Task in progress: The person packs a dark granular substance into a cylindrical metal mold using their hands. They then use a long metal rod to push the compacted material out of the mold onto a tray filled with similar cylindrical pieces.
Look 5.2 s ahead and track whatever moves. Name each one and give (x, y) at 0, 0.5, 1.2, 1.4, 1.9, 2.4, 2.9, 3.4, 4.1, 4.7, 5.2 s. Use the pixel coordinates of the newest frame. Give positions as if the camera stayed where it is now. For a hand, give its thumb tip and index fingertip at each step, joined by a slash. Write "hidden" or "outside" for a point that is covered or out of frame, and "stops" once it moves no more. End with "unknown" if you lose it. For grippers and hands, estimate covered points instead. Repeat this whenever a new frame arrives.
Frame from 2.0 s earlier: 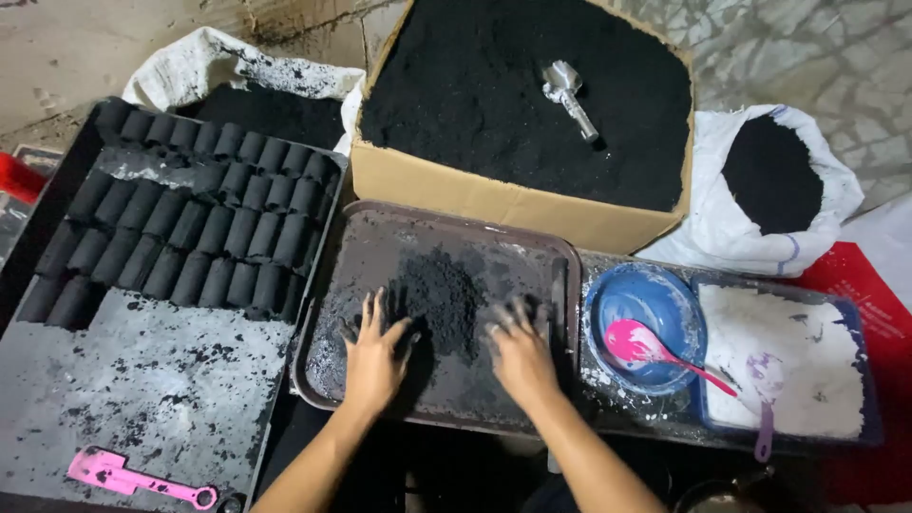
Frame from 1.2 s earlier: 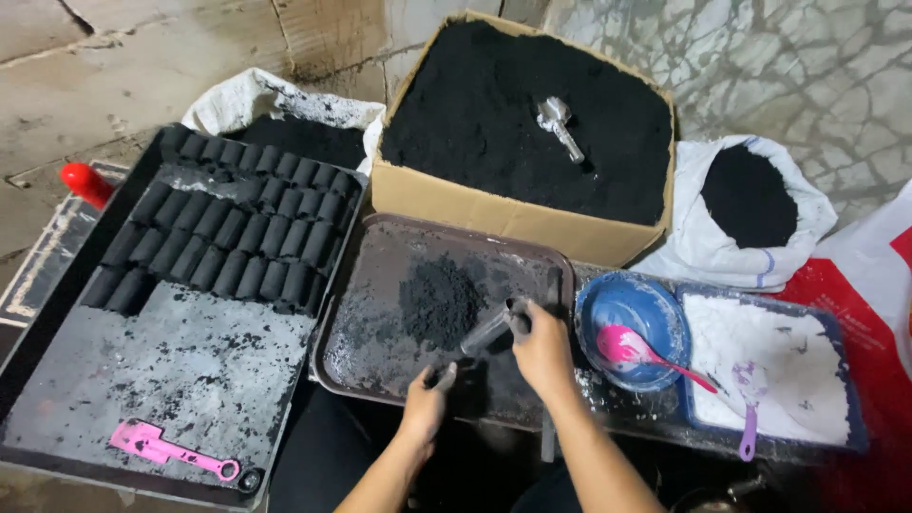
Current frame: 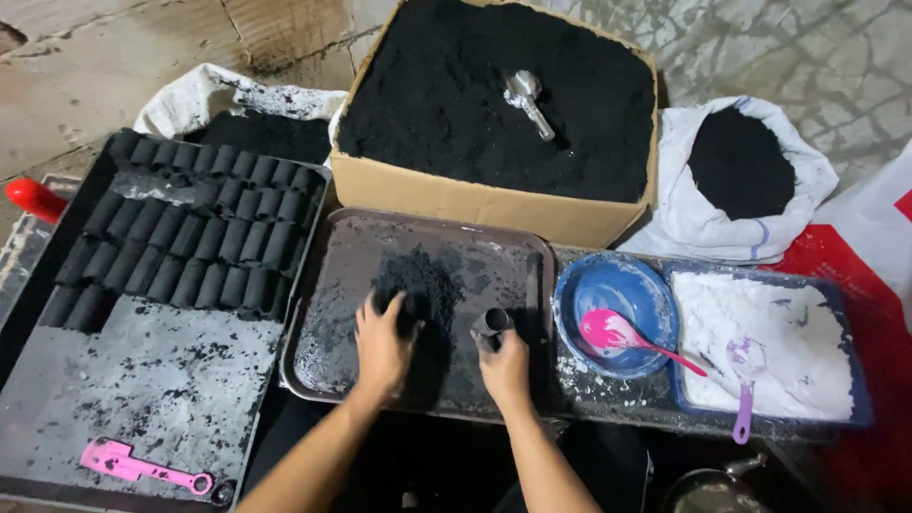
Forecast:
left hand: (421, 325)/(404, 297) (422, 310)/(435, 292) (410, 292)/(424, 286) (404, 308)/(431, 290) (404, 308)/(411, 289) (414, 297)/(428, 290) (469, 305)/(476, 300) (472, 304)/(477, 302) (470, 312)/(480, 303) (425, 328)/(435, 303) (442, 299)/(457, 298)

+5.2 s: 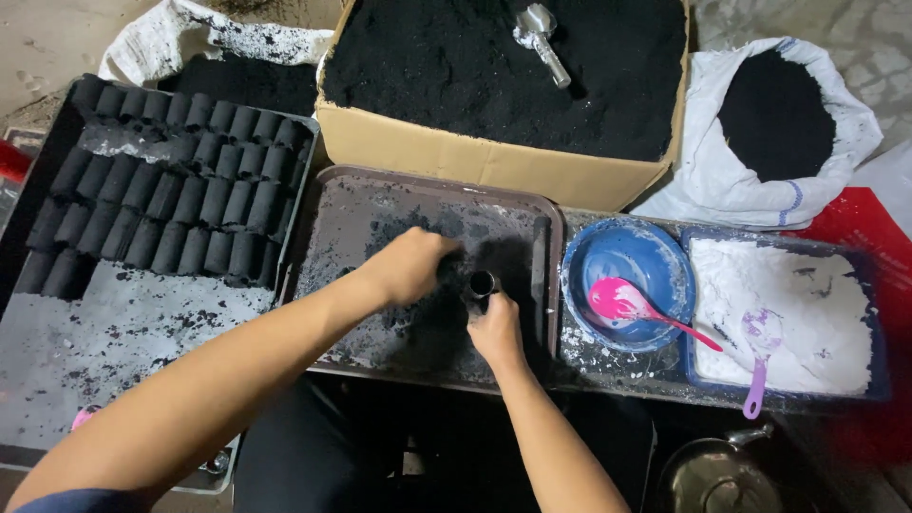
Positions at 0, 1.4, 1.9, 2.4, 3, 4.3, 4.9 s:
left hand: (438, 270)/(454, 269) (474, 280)/(487, 273) (429, 287)/(435, 236) (408, 314)/(410, 282) (449, 275)/(463, 272) (438, 295)/(436, 245) (413, 291)/(425, 287)

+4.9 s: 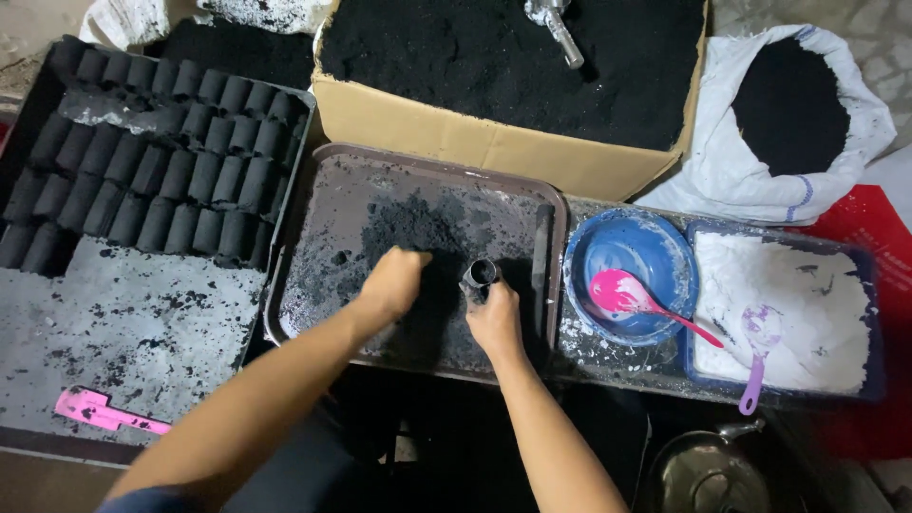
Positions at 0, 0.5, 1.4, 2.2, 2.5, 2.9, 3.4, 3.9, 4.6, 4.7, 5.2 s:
left hand: (410, 276)/(423, 271) (466, 263)/(478, 260) (448, 274)/(460, 238) (424, 272)/(439, 263) (457, 261)/(469, 260) (467, 267)/(481, 265) (466, 275)/(494, 258) (485, 265)/(481, 252) (421, 280)/(401, 239) (424, 302)/(397, 262) (406, 300)/(423, 285)

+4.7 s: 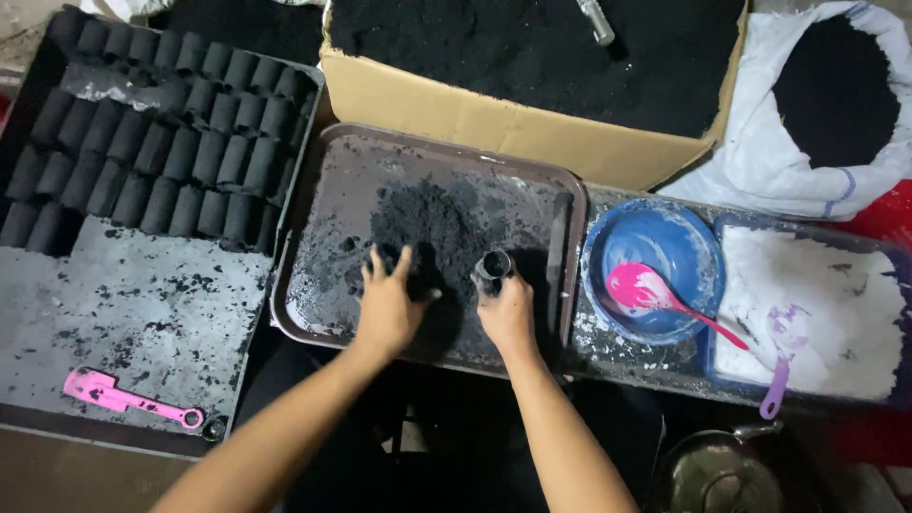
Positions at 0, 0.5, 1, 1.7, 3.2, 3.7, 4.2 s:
left hand: (434, 293)/(406, 250) (415, 289)/(432, 274) (470, 265)/(482, 264) (485, 255)/(486, 263) (453, 288)/(466, 261) (435, 261)/(450, 255) (475, 247)/(484, 254)

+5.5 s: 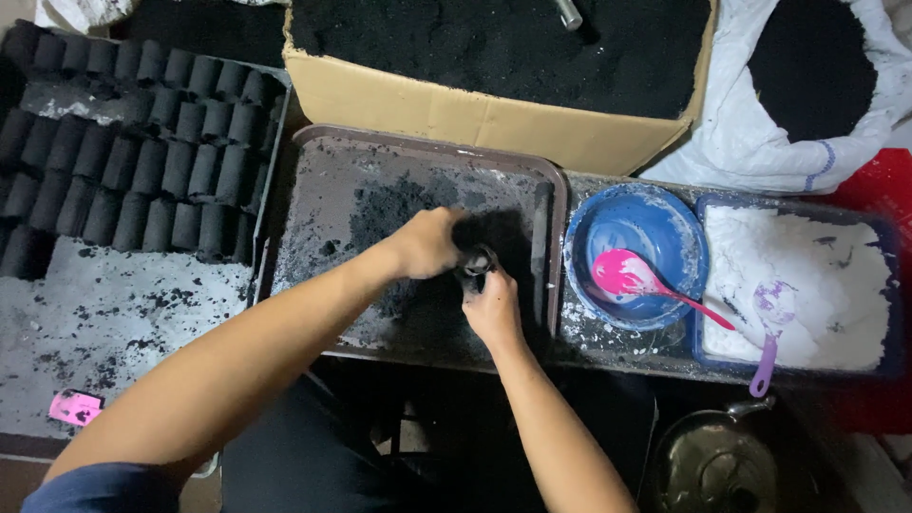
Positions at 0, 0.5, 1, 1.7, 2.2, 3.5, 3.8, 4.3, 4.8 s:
left hand: (467, 252)/(474, 240) (466, 254)/(464, 244) (462, 250)/(471, 227) (404, 284)/(418, 274) (455, 262)/(479, 253) (446, 259)/(468, 250) (450, 263)/(471, 257) (463, 257)/(475, 243) (467, 260)/(461, 249)

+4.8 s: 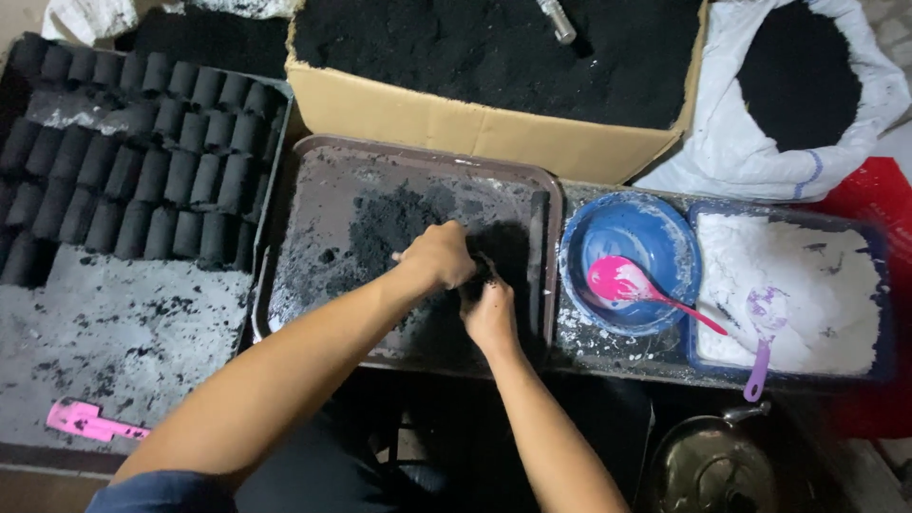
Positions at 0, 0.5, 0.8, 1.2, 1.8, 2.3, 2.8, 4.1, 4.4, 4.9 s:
long metal rod: (536, 286) (536, 286) (536, 286) (536, 286) (532, 307) (493, 345) (551, 261) (601, 230) (596, 208) (588, 210)
left hand: (465, 266)/(459, 256) (473, 255)/(470, 251) (461, 272)/(467, 266) (483, 285)/(483, 263) (493, 278)/(487, 271) (491, 275)/(480, 277) (490, 278)/(484, 271) (491, 275)/(483, 271) (491, 272)/(481, 270) (491, 266)/(480, 269)
right hand: (464, 279)/(467, 273) (465, 286)/(472, 279) (474, 290)/(468, 274) (485, 295)/(482, 292) (523, 343)/(514, 337) (516, 361)/(475, 334) (517, 239)/(522, 282) (558, 190)/(549, 258) (539, 179)/(525, 226) (521, 163)/(514, 209)

